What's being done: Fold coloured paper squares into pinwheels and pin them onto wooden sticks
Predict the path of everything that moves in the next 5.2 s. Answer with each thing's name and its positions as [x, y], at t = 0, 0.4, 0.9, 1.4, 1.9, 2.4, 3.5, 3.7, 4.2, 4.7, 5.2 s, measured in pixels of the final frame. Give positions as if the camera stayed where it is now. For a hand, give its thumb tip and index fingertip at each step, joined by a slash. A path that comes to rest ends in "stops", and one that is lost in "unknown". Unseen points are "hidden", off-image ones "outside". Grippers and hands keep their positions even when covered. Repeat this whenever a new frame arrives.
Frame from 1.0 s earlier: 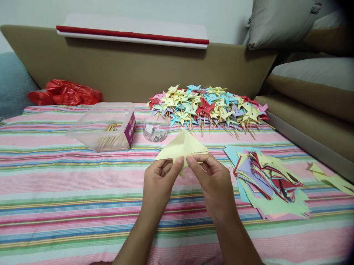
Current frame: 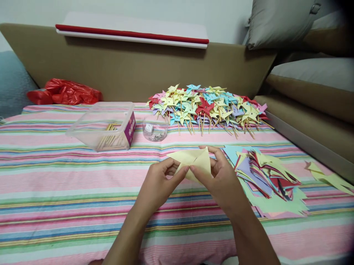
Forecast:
yellow paper pinwheel: [191, 161] [194, 159] [198, 151] [186, 153] [174, 152] [183, 154] [184, 157] [189, 164] [197, 157] [187, 155] [170, 153]
left hand: [190, 165]/[185, 176] [185, 158]/[187, 170] [193, 161]/[191, 153] [182, 153]/[184, 151] [170, 149]/[175, 150] [183, 156]/[184, 151] [184, 158]/[184, 162] [189, 167]/[187, 172] [191, 165]/[188, 158] [186, 155]/[186, 160] [170, 150]/[170, 157]
right hand: [191, 165]/[200, 148] [194, 163]/[200, 149] [198, 153]/[200, 144] [195, 153]/[197, 148] [185, 165]/[184, 162] [190, 158]/[190, 161] [197, 157]/[216, 141] [194, 166]/[202, 146] [199, 157]/[207, 146] [191, 157]/[200, 152] [187, 169]/[183, 160]

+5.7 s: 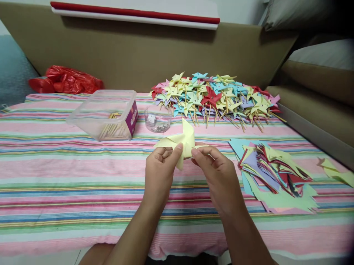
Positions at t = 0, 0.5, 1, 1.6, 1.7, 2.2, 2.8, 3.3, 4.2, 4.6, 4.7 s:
yellow paper pinwheel: [184, 144] [187, 144] [191, 144] [184, 145] [182, 146] [182, 145] [187, 156] [173, 144] stops
left hand: [185, 145]/[182, 150] [190, 147]/[189, 149] [194, 151]/[189, 152] [185, 145]/[181, 154] [182, 144]/[181, 153] [184, 146]/[181, 157] [177, 150]/[193, 154] [156, 146]/[185, 145] [158, 145]/[185, 145] stops
right hand: [195, 149]/[192, 154] [192, 151]/[195, 155] [192, 150]/[197, 156] [187, 156]/[191, 155] [187, 159]/[190, 155] [194, 154]/[198, 146] [171, 134]/[176, 130] [156, 129]/[156, 125] [157, 129]/[156, 127] [159, 128]/[157, 127] [155, 123]/[155, 121]

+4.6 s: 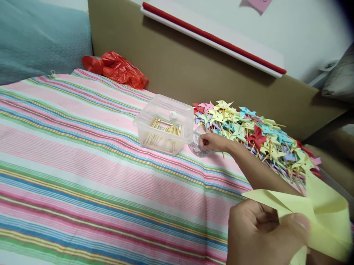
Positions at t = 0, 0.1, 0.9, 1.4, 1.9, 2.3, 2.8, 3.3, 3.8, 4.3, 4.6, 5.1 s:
yellow paper pinwheel: [314, 214] [312, 213] [268, 187] [274, 192] [270, 195] [287, 201] [291, 204] [286, 204] [285, 202] [291, 206] stops
small metal pin: hidden hidden [253, 205] [271, 208] [299, 212] [287, 215] [289, 213] [287, 212] hidden hidden hidden hidden
left hand: [317, 218]/[308, 210] [315, 217]/[307, 210] [274, 188]/[261, 197] [282, 194]/[266, 202] [275, 200]/[263, 209] [293, 210]/[280, 221] [303, 216]/[292, 224] [297, 214]/[286, 212] [293, 212]/[278, 206] [292, 216]/[285, 211] [288, 215]/[285, 213] [284, 213]/[284, 213]
right hand: [204, 149]/[204, 147] [204, 143]/[206, 141] [259, 209]/[255, 200] [264, 211]/[254, 210] [309, 217]/[301, 212] [294, 218]/[292, 218] [297, 218]/[292, 218] [296, 216]/[286, 212] [298, 213]/[295, 195] [299, 216]/[289, 204] [297, 215]/[288, 203] [294, 213]/[285, 202]

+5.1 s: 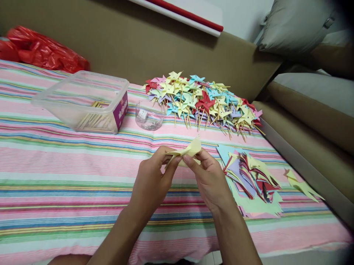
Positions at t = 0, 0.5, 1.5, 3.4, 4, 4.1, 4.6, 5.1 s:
yellow paper pinwheel: [186, 152] [187, 155] [185, 162] [214, 133] [234, 146] [235, 154] [248, 186] [250, 181]
wooden stick: hidden hidden hidden hidden [187, 140] [191, 144] [222, 160] [227, 165]
right hand: [185, 155]/[184, 149] [188, 155]/[188, 152] [190, 160]/[188, 159] [220, 132]/[212, 130] [235, 141]/[231, 142] [237, 147]/[234, 148] [272, 165]/[237, 179] [261, 159]/[245, 172]

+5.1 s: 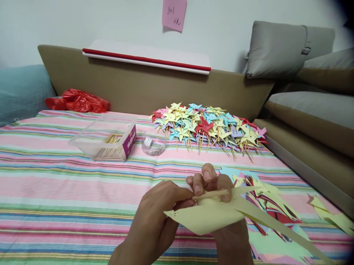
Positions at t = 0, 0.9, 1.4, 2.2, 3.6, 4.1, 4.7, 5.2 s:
yellow paper pinwheel: [222, 211] [220, 219] [201, 179] [189, 163] hidden hidden hidden hidden
yellow paper square with slits: [273, 197] [273, 197] [273, 197] [273, 197] [273, 197] [273, 197] [268, 193] [330, 188]
left hand: [186, 200]/[191, 205] [178, 208]/[192, 203] [178, 190]/[188, 191] [179, 181]/[178, 192] [181, 183]/[182, 192] [192, 194]/[185, 211] [196, 207]/[189, 221] [196, 205]/[191, 218]
right hand: [227, 192]/[223, 203] [237, 201]/[220, 207] [204, 174]/[202, 174] [196, 165]/[194, 158] unknown

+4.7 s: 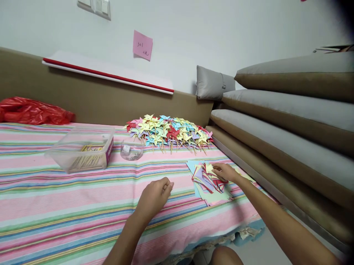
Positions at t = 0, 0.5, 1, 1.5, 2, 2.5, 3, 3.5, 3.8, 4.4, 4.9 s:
yellow paper square with slits: [213, 171] [232, 158] [157, 168] [135, 167] [139, 166] [147, 163] [151, 163] [150, 163] [153, 167] [153, 173] [156, 165]
left hand: [173, 183]/[169, 194] [173, 181]/[170, 192] [149, 167]/[151, 163] [137, 166]/[136, 162] [140, 169]/[142, 168] [146, 171]/[148, 177] [150, 172]/[151, 180] [150, 172]/[150, 177] [154, 176]/[152, 167] [154, 180]/[153, 172] [156, 177]/[155, 172]
right hand: [212, 169]/[211, 166] [228, 154]/[226, 154] [165, 158]/[162, 160] [151, 165]/[151, 158] [156, 174]/[152, 163] [154, 175]/[152, 176] [155, 172]/[155, 174] [154, 172]/[158, 170] [157, 172]/[154, 168] [154, 177]/[152, 176] [158, 167]/[156, 168]

